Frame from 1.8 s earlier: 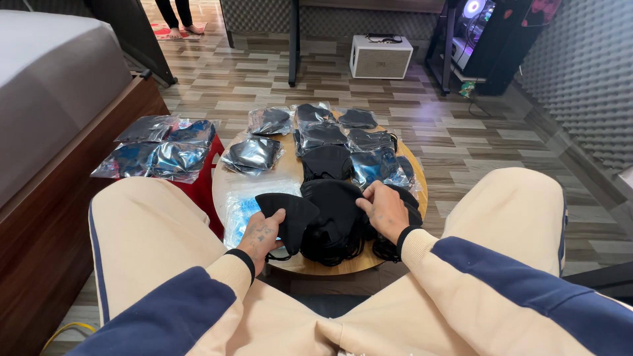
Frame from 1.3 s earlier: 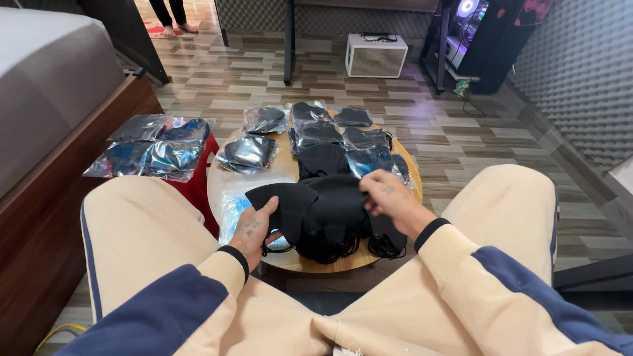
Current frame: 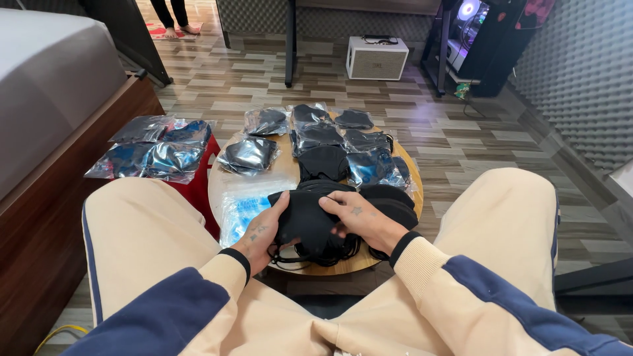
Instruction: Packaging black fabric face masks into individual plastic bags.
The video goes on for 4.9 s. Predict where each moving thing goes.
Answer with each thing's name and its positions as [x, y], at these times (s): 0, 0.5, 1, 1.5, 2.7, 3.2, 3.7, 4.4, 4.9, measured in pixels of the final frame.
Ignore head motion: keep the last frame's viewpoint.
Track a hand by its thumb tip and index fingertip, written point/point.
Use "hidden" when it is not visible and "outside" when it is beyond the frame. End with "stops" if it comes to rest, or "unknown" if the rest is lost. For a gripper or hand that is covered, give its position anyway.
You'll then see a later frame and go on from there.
stack of black fabric masks: [304, 218] [309, 216] [282, 220] [286, 219] [299, 216] [306, 212] [306, 212] [287, 217] [288, 218]
black fabric mask: hidden hidden [324, 214] [330, 211] [305, 211] hidden hidden hidden hidden
left hand: [290, 184]/[290, 197] [276, 184]/[292, 181] [269, 203]/[260, 213] [274, 205]/[266, 212] [273, 180]/[290, 198] [271, 181]/[289, 178] [277, 181]/[294, 183] [278, 202]/[266, 213] [279, 201]/[266, 213]
right hand: [323, 198]/[322, 205] [326, 197]/[323, 211] [341, 204]/[351, 197] [352, 206]/[364, 200] [322, 200]/[326, 202] [327, 198]/[321, 208] [323, 193]/[319, 207] [346, 210]/[358, 197] [347, 210]/[359, 196]

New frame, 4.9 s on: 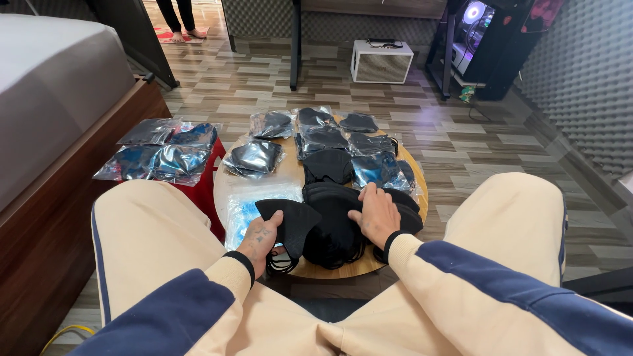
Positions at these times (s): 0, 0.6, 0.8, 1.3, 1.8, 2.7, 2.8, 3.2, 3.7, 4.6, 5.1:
stack of black fabric masks: [292, 222] [285, 217] [285, 216] [301, 221] [308, 221] [312, 217] [311, 218] [287, 222] [289, 222] [297, 219] [304, 221]
black fabric mask: [333, 213] [348, 198] [321, 218] [306, 216] hidden hidden hidden hidden hidden hidden hidden
black fabric mask: hidden hidden hidden hidden hidden hidden hidden [332, 216] [334, 209] [301, 215] hidden
left hand: [283, 205]/[270, 216] [277, 202]/[266, 213] [283, 201]/[276, 210] [298, 197]/[300, 212] [290, 187]/[300, 200] [278, 185]/[297, 184] [291, 191]/[305, 195] [276, 207]/[268, 216] [281, 206]/[270, 216] [297, 206]/[293, 210] [282, 190]/[287, 207]
right hand: [351, 214]/[363, 200] [374, 183]/[369, 184] [338, 204]/[334, 208] [325, 206]/[329, 204] [329, 203]/[327, 212] [330, 197]/[322, 207] [328, 196]/[321, 205] [353, 211]/[366, 203] [362, 209]/[368, 208] [330, 206]/[331, 201] [332, 208]/[334, 211]

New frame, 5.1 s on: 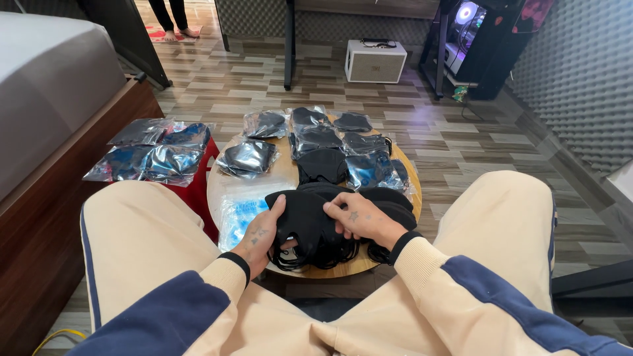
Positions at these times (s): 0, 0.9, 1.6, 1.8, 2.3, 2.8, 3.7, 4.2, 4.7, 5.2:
stack of black fabric masks: [301, 219] [304, 217] [290, 223] [289, 223] [288, 222] [286, 222] [299, 217] [304, 219] [306, 218] [291, 220]
black fabric mask: hidden hidden [331, 210] [333, 207] [343, 195] [344, 195] [302, 213] hidden hidden hidden
left hand: [279, 188]/[284, 205] [291, 192]/[293, 201] [277, 205]/[270, 214] [279, 204]/[269, 214] [276, 204]/[269, 214] [276, 203]/[268, 214] [274, 185]/[294, 203] [282, 187]/[290, 198] [287, 193]/[297, 198] [278, 208]/[273, 215]
right hand: [329, 206]/[331, 209] [322, 193]/[319, 205] [355, 211]/[365, 207] [361, 208]/[366, 204] [373, 195]/[371, 190] [375, 193]/[371, 188] [332, 209]/[333, 206] [327, 203]/[327, 212] [327, 201]/[325, 210] [345, 208]/[347, 210]

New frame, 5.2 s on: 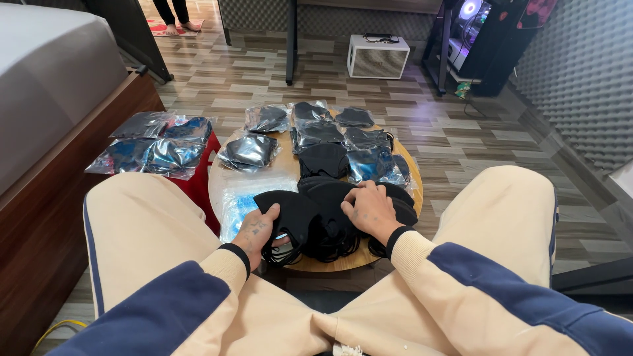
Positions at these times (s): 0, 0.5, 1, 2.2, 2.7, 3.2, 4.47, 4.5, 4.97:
stack of black fabric masks: [290, 215] [283, 213] [290, 210] [307, 213] [291, 218] [293, 219] [296, 213] [296, 213] [301, 215]
black fabric mask: [328, 205] [327, 205] [308, 209] hidden hidden hidden hidden hidden hidden
black fabric mask: hidden hidden hidden hidden [327, 202] [331, 203] [303, 207] [303, 207] hidden
left hand: [276, 202]/[271, 210] [269, 202]/[264, 208] [285, 196]/[287, 203] [274, 181]/[294, 178] [268, 200]/[269, 206] [275, 196]/[265, 205] [278, 191]/[276, 196] [279, 191]/[277, 196] [281, 187]/[277, 197]
right hand: [344, 203]/[345, 205] [353, 193]/[354, 185] [330, 196]/[329, 191] [327, 189]/[321, 204] [339, 197]/[345, 195] [353, 211]/[364, 201] [325, 199]/[333, 199] [324, 200]/[332, 199] [322, 196]/[326, 199]

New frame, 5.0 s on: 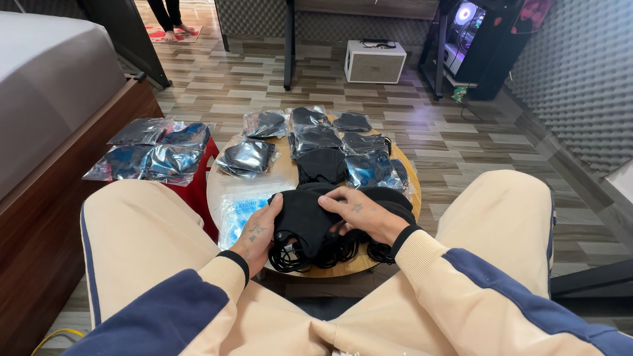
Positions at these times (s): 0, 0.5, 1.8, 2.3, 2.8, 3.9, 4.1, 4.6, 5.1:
stack of black fabric masks: [302, 219] [307, 216] [276, 209] [276, 209] [274, 208] [280, 215] [279, 214] [291, 217] [300, 218]
black fabric mask: hidden hidden [330, 205] [330, 205] [330, 205] [327, 203] [330, 200] [296, 212] [302, 213]
left hand: [282, 192]/[277, 202] [272, 183]/[290, 182] [265, 196]/[254, 208] [265, 198]/[252, 211] [264, 195]/[250, 208] [270, 200]/[257, 210] [270, 199]/[256, 209] [283, 205]/[278, 212] [272, 182]/[281, 203]

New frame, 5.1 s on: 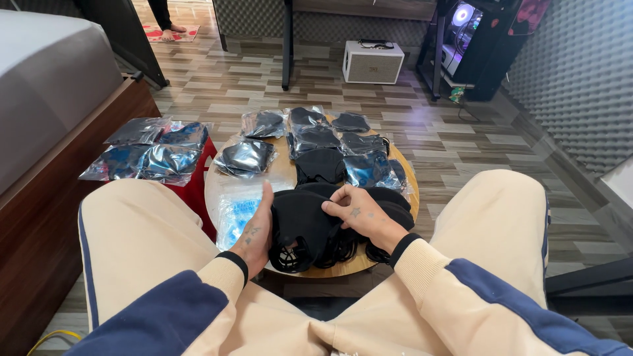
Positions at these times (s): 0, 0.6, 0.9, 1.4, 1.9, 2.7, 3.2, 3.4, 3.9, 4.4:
stack of black fabric masks: [300, 219] [308, 220] [307, 219] [287, 217] [285, 216] [295, 217] [304, 217] [305, 217] [308, 223] [284, 217]
black fabric mask: hidden hidden hidden [327, 206] [325, 206] [299, 211] hidden hidden hidden hidden
left hand: [273, 182]/[281, 203] [278, 185]/[296, 185] [295, 194]/[298, 201] [277, 205]/[265, 211] [279, 204]/[264, 211] [294, 205]/[284, 206] [283, 191]/[290, 202] [272, 182]/[289, 183] [295, 200]/[297, 209] [268, 202]/[256, 211]
right hand: [324, 205]/[332, 205] [325, 198]/[319, 212] [321, 192]/[318, 209] [339, 215]/[340, 215] [348, 201]/[347, 192] [322, 200]/[324, 199] [320, 198]/[327, 198] [322, 202]/[322, 213] [324, 197]/[322, 210] [350, 215]/[348, 217]

